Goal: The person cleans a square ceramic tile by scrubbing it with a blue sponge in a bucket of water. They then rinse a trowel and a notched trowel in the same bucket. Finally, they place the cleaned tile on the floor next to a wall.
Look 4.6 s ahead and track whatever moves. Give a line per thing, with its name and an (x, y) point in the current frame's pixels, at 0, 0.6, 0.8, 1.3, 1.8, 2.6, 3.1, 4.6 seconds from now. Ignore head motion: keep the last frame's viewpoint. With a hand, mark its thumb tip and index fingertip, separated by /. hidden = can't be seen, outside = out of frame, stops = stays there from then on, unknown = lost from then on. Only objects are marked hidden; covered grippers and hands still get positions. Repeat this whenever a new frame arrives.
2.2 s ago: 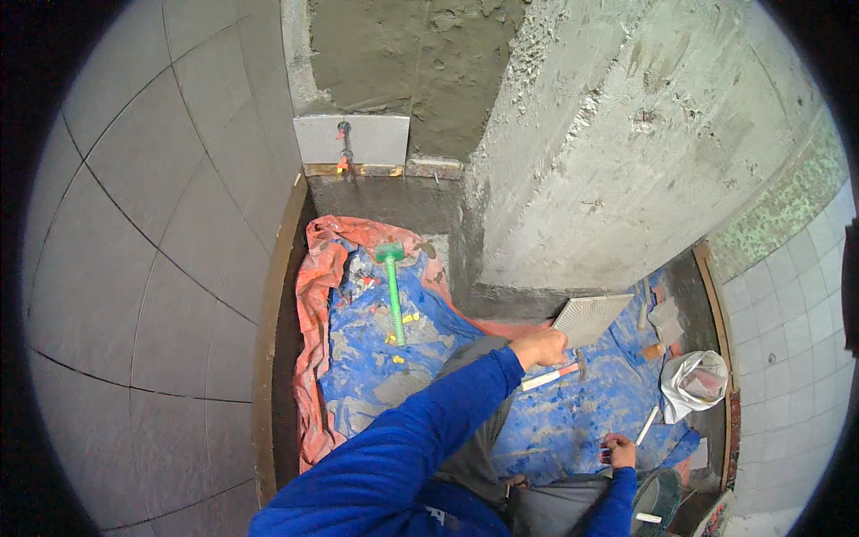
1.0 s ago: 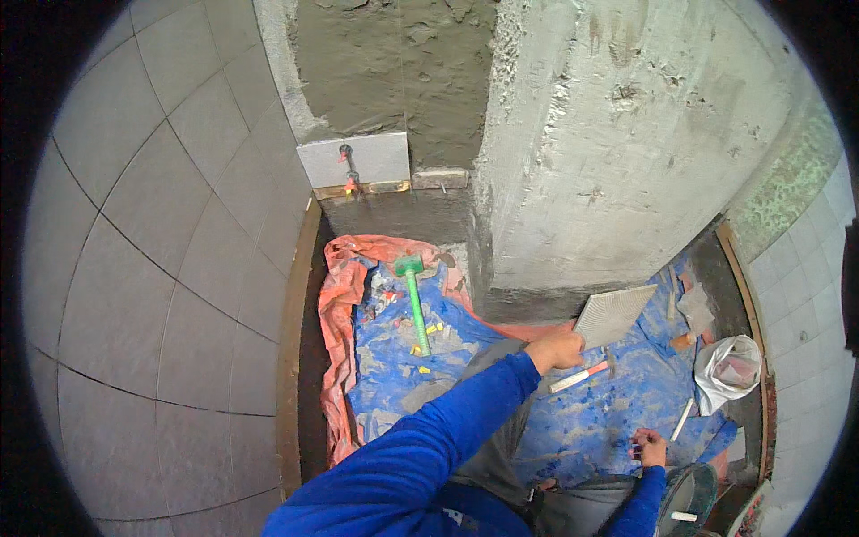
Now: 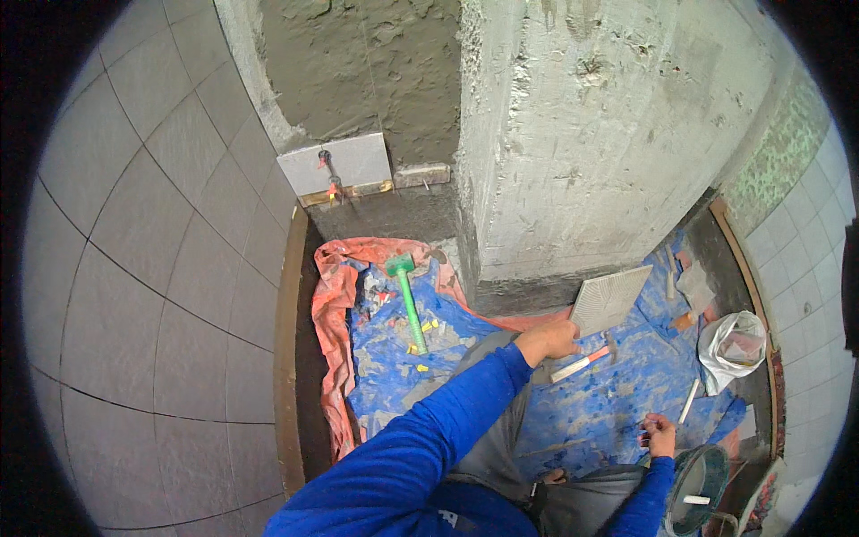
left hand: (576, 350)/(573, 339) (574, 347)/(582, 315) (574, 349)/(586, 316) (568, 352)/(574, 338) stops

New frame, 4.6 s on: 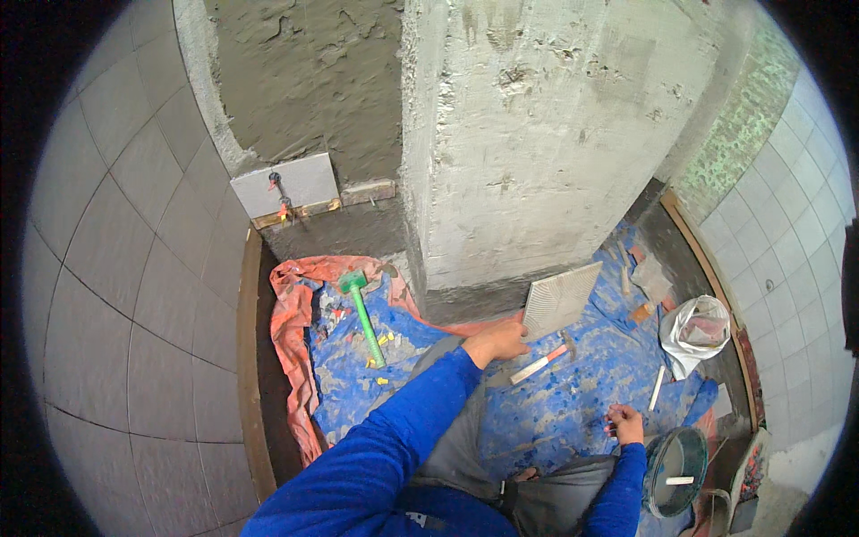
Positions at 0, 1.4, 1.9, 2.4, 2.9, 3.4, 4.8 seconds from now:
left hand: (526, 351)/(527, 337) (526, 350)/(525, 337) (527, 357)/(525, 349) (531, 393)/(531, 391) (528, 391)/(530, 387) (524, 389)/(525, 383) (532, 393)/(532, 383)
right hand: (611, 411)/(611, 409) (612, 413)/(613, 407) (613, 412)/(613, 407) (588, 411)/(590, 403) (594, 407)/(595, 400) stops

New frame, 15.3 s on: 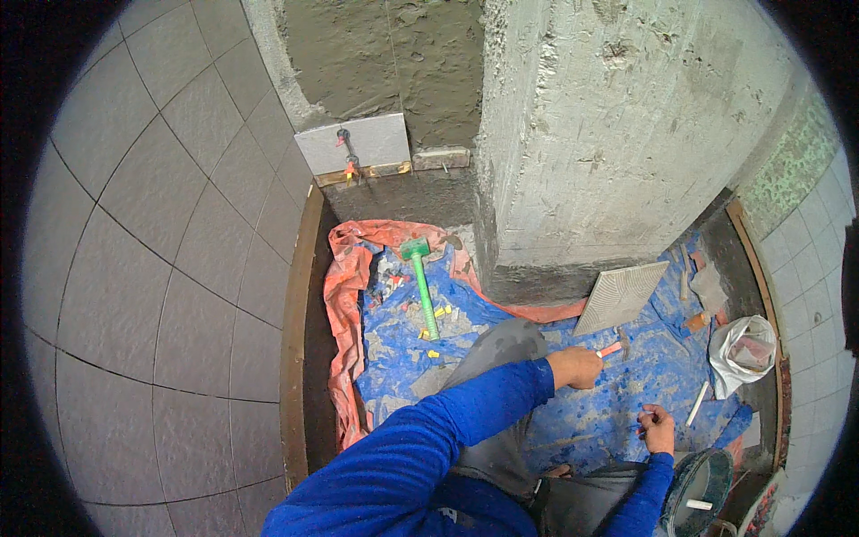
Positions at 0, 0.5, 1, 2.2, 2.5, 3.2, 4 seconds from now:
left hand: (585, 381)/(585, 375) (585, 384)/(586, 375) (585, 384)/(587, 375) (584, 384)/(586, 373) (584, 384)/(588, 374) (585, 386)/(587, 374) (605, 345)/(610, 328)

